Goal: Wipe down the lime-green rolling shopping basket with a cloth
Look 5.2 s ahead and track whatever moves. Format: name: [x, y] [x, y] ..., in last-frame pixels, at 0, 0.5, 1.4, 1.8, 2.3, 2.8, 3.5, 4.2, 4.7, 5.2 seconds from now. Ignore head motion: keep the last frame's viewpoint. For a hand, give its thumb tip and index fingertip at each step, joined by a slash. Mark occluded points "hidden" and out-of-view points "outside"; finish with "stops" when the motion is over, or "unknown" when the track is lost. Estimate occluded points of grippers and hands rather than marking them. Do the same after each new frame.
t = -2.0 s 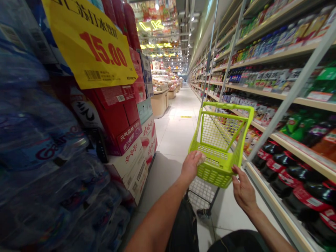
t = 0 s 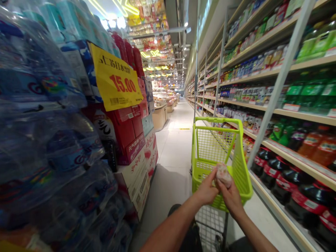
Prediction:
small whitish cloth: [223, 174] [219, 188] [241, 188] [241, 189] [237, 186] [232, 184] [242, 184] [210, 180] [219, 180] [235, 183]
left hand: [217, 188]/[218, 168] [205, 189]/[205, 182] [196, 184]/[201, 177] [196, 183]/[201, 174] [196, 183]/[200, 174] [197, 184]/[201, 173] [206, 196]/[210, 179] [198, 188]/[201, 174] [193, 189]/[199, 175] [194, 188]/[200, 175]
right hand: [219, 179]/[221, 169] [225, 195]/[218, 182] [239, 196]/[230, 184] [240, 196]/[231, 184] [238, 194]/[229, 182] [237, 194]/[228, 181] [240, 192]/[232, 179] [218, 188]/[210, 178] [225, 187]/[218, 176] [233, 191]/[225, 179]

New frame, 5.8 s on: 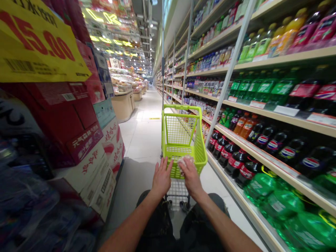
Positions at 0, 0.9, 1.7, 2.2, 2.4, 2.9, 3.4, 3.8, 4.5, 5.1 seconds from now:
small whitish cloth: [184, 162] [188, 181] [196, 178] [195, 176] [175, 162] [174, 174] [195, 160] [185, 160] [195, 161] [190, 159]
left hand: [166, 175]/[171, 160] [165, 174]/[170, 160] [165, 173]/[172, 161] [164, 172]/[171, 160] [162, 169]/[169, 155] [163, 169]/[169, 157] [162, 168]/[170, 158] [167, 166]/[173, 159] [163, 173]/[171, 160] [164, 174]/[171, 160]
right hand: [190, 170]/[183, 163] [189, 186]/[182, 180] [198, 184]/[190, 177] [197, 183]/[190, 174] [179, 179]/[172, 171] [177, 179]/[170, 174] [197, 167]/[191, 161] [182, 167]/[176, 160] [195, 167]/[188, 160] [192, 166]/[186, 157]

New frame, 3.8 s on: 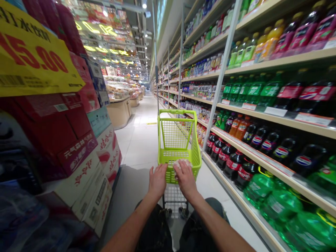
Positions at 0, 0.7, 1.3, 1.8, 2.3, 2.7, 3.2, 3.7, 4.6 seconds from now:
small whitish cloth: [180, 165] [190, 166] [185, 164] [182, 166] [179, 167] [179, 168] [187, 167] [196, 161] [185, 166]
left hand: [162, 173]/[168, 165] [159, 180]/[167, 166] [159, 182]/[166, 166] [160, 182]/[167, 167] [169, 174]/[172, 167] [169, 179]/[172, 167] [163, 180]/[169, 166] [158, 180]/[163, 165] [162, 174]/[167, 164]
right hand: [178, 173]/[171, 166] [190, 172]/[183, 165] [188, 171]/[181, 162] [187, 173]/[181, 164] [186, 174]/[179, 167] [187, 175]/[179, 167] [191, 173]/[184, 165] [195, 170]/[189, 160] [190, 172]/[184, 163]

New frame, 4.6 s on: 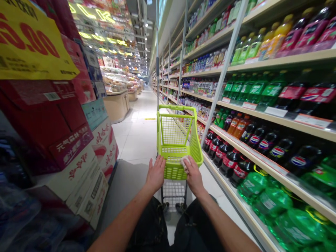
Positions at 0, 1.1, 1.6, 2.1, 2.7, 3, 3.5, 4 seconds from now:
lime-green shopping cart: [178, 145] [168, 139] [162, 140] [158, 143] [158, 142] [163, 141] stops
small whitish cloth: [185, 162] [196, 155] [199, 152] [190, 158] [183, 152] [181, 163] [170, 146] [138, 133]
left hand: [161, 170]/[167, 160] [173, 156]/[179, 145] [173, 154]/[179, 144] [171, 156]/[177, 145] [163, 151]/[167, 141] [159, 150]/[164, 140] [144, 148]/[148, 135] [121, 140]/[127, 127]
right hand: [189, 169]/[184, 160] [199, 165]/[193, 156] [199, 167]/[194, 158] [191, 166]/[186, 158] [185, 163]/[178, 154] [182, 166]/[176, 159] [173, 157]/[166, 150] [138, 145]/[132, 140]

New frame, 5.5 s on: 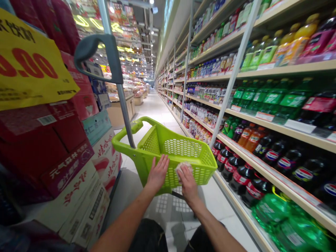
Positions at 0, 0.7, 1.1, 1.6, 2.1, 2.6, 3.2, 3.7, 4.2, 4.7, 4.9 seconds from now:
small whitish cloth: [182, 169] [196, 178] [202, 178] [212, 167] [206, 164] [199, 161] [187, 159] [153, 151] [146, 122] [133, 134] [132, 115]
left hand: [162, 170]/[169, 160] [172, 172]/[178, 163] [180, 174]/[186, 165] [178, 172]/[184, 163] [169, 170]/[175, 160] [167, 170]/[171, 158] [169, 173]/[174, 160] [125, 160]/[129, 144] [128, 156]/[133, 143] [128, 160]/[134, 144] [128, 160]/[134, 145]
right hand: [184, 180]/[177, 171] [197, 183]/[190, 175] [205, 185]/[197, 176] [215, 182]/[209, 171] [204, 171]/[199, 161] [200, 169]/[194, 160] [192, 167]/[185, 159] [157, 157]/[150, 150] [149, 132]/[140, 125] [136, 144]/[127, 141] [134, 133]/[125, 129]

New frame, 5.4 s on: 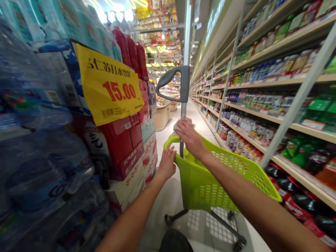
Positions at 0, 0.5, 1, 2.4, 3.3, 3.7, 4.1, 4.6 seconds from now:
lime-green shopping cart: [216, 178] [216, 173] [215, 172] [208, 170] [212, 172] stops
small whitish cloth: [181, 125] [199, 164] [211, 168] [244, 182] [179, 130] [178, 139] [180, 139] [181, 138]
left hand: [171, 164]/[176, 151] [170, 164]/[176, 151] [187, 170]/[193, 160] [195, 174]/[200, 163] [169, 161]/[174, 149] [168, 163]/[174, 150] stops
right hand: [182, 137]/[174, 133] [203, 169]/[196, 163] [214, 175]/[207, 168] [248, 192]/[239, 180] [179, 140]/[173, 131] [177, 146]/[171, 142] [179, 145]/[172, 141] [182, 145]/[175, 141]

